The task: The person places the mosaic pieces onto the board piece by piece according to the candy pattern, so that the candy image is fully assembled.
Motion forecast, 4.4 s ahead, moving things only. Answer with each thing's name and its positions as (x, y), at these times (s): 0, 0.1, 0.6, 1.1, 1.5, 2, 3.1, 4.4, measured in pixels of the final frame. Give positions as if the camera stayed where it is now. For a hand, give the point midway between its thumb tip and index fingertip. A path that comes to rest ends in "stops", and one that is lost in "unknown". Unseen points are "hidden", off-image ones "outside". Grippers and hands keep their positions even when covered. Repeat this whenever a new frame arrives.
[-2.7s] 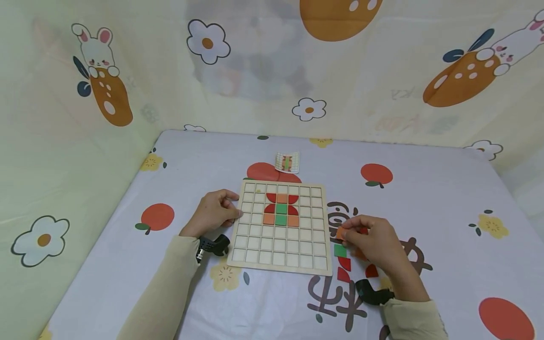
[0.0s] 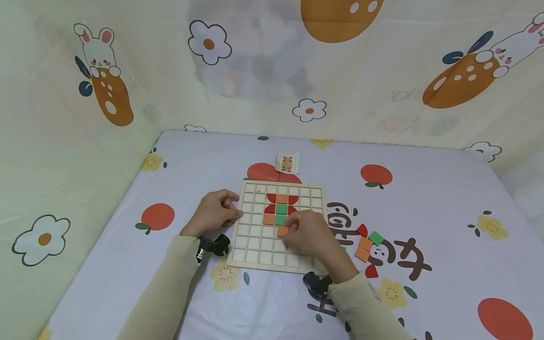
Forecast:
orange square tile: (283, 230) (280, 230) (272, 230) (269, 231) stops
green square tile: (340, 251) (340, 251) (340, 251) (340, 251) (340, 251) (340, 251) (340, 252) (331, 239)
right hand: (294, 232) (292, 231) (282, 231) (279, 231) (279, 231) (279, 231) (342, 242) (338, 236)

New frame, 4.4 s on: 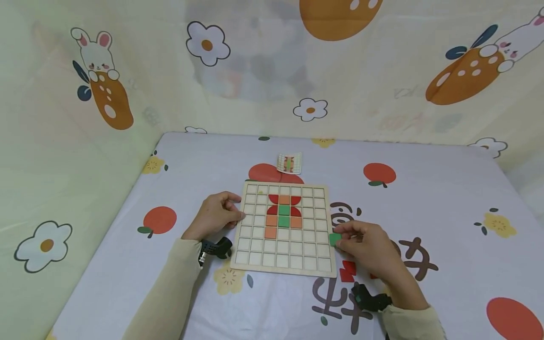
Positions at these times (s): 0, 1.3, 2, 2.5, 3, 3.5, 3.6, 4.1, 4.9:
green square tile: (335, 240) (299, 234) (287, 234) stops
right hand: (342, 236) (308, 234) (295, 234) (293, 234) (292, 233) (292, 232) (292, 232) (292, 230) (355, 223)

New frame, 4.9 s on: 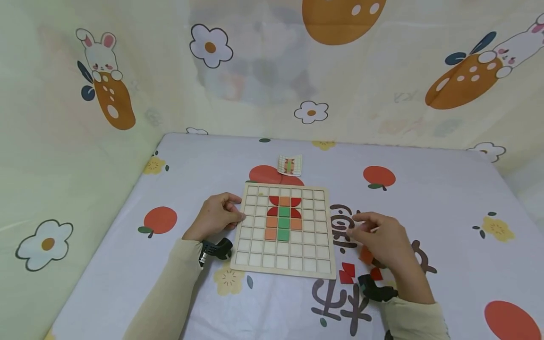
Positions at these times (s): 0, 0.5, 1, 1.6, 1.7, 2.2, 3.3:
orange square tile: (370, 247) (370, 247) (366, 248) (356, 242) (355, 241) (348, 241) (333, 236)
right hand: (355, 225) (374, 243) (372, 247) (366, 244) (363, 240) (355, 240) (338, 235)

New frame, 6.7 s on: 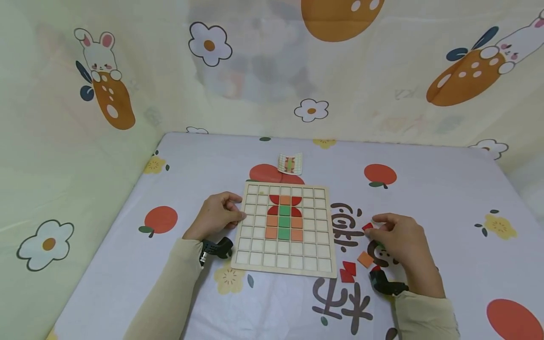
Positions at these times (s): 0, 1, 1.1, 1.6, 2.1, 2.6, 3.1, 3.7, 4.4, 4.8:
red quarter-circle tile: (367, 228) (358, 236) (357, 236) (347, 239) (347, 240) (336, 237) (328, 237) (281, 245) (271, 244) (271, 244)
right hand: (375, 225) (360, 235) (359, 236) (356, 237) (353, 238) (341, 234) (333, 237) (291, 245) (280, 246) (280, 246)

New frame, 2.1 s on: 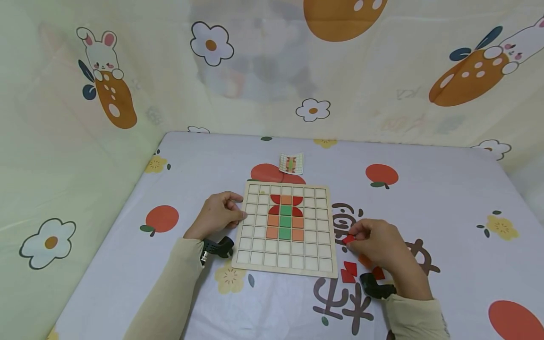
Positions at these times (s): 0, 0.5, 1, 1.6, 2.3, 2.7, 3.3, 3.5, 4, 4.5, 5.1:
red quarter-circle tile: (348, 240) (338, 237) (329, 237) (282, 245) (272, 244) stops
right hand: (354, 238) (342, 234) (334, 237) (292, 245) (281, 246) (281, 245) (282, 245) (282, 244) (338, 231) (390, 239) (389, 239)

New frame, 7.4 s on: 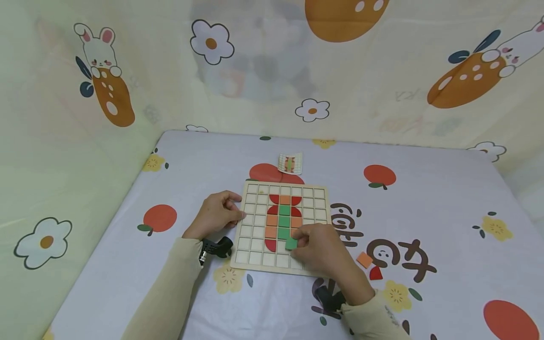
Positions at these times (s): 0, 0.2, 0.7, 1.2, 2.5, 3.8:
right hand: (300, 245) (297, 245) (294, 246) (292, 246) (346, 250) (369, 265)

